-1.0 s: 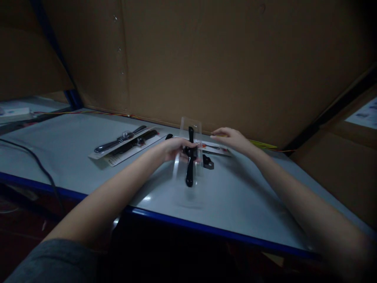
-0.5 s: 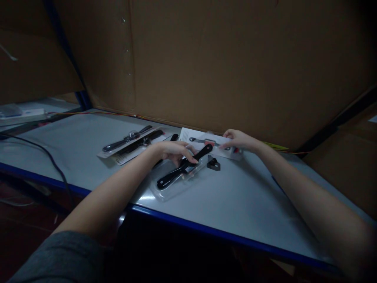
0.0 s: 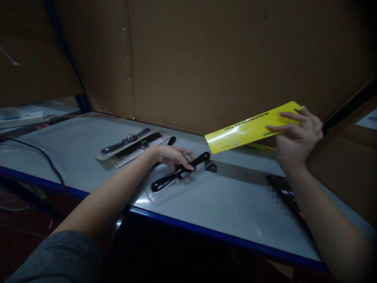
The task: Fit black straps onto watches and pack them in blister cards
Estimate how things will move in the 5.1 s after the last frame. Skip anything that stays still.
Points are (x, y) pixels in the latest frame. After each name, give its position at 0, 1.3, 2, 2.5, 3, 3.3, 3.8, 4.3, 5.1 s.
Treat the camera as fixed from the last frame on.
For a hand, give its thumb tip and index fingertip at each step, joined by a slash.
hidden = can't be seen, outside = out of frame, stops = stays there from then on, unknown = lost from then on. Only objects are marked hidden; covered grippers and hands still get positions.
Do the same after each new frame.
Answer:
black spokeshave in clear blister: (181, 171) (182, 175) (183, 169) (182, 176) (187, 189) (168, 206) (172, 213) (190, 196) (184, 185)
yellow backing card: (256, 128) (277, 131) (279, 129) (231, 144) (221, 160) (196, 174) (191, 176) (189, 160) (188, 145)
left hand: (191, 170)/(196, 164) (185, 178)/(197, 171) (187, 173)/(197, 165) (193, 171)/(206, 164) (208, 176)/(213, 172) (210, 171)/(212, 172) (207, 160)/(206, 162) (193, 149)/(193, 146) (193, 143)/(193, 136)
right hand: (275, 128)/(269, 127) (297, 126)/(289, 130) (296, 131)/(287, 132) (246, 146)/(237, 144) unknown

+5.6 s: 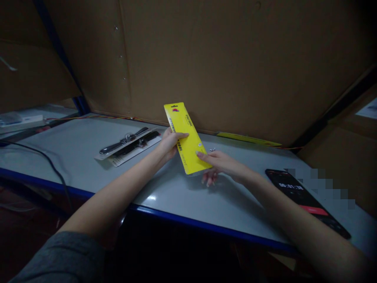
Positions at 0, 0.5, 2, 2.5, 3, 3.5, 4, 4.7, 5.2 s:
yellow backing card: (187, 138) (187, 137) (101, 151) stops
black spokeshave body: hidden hidden (161, 151) (172, 143) (186, 151) (187, 151) (188, 153) (200, 163) (202, 164)
small black cap plate: (206, 159) (206, 159) (206, 159) (207, 157) (217, 157) (215, 165) hidden hidden hidden
left hand: (190, 137)/(189, 129) (194, 134)/(189, 122) (173, 150)/(161, 146) (181, 141)/(178, 140) (191, 147)/(192, 146) (188, 144)/(191, 146) (191, 146)/(193, 148) (202, 154)/(208, 161) (209, 167)/(209, 158)
right hand: (196, 152)/(198, 167) (193, 164)/(194, 169) (215, 149)/(215, 150) (203, 164)/(202, 155) (213, 154)/(213, 151) (203, 176)/(212, 168) (210, 182)/(212, 172) (203, 162)/(210, 166) (202, 147)/(207, 152)

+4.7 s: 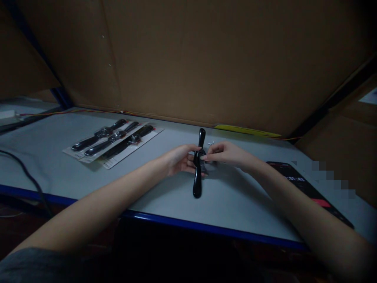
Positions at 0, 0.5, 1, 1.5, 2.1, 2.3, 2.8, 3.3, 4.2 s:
left hand: (201, 150)/(208, 157) (209, 163)/(208, 153) (204, 156)/(199, 149) (199, 151)/(202, 153) (198, 149)/(208, 154) (197, 148)/(207, 152) (198, 149)/(206, 152) (200, 145)/(204, 150) (200, 160)/(202, 154)
right hand: (202, 158)/(209, 162) (201, 141)/(206, 147) (221, 139)/(223, 139) (215, 142)/(212, 140) (202, 148)/(205, 142) (203, 146)/(203, 138) (202, 147)/(207, 145) (211, 137)/(211, 138) (206, 145)/(206, 141)

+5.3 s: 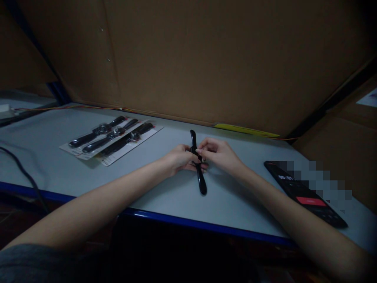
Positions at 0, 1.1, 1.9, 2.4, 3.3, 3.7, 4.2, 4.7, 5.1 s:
right hand: (198, 151)/(199, 152) (198, 150)/(196, 149) (201, 151)/(195, 149) (201, 148)/(199, 147) (199, 151)/(205, 156) (198, 147)/(205, 161) (199, 152)/(208, 158) (203, 147)/(206, 154) (201, 150)/(203, 156)

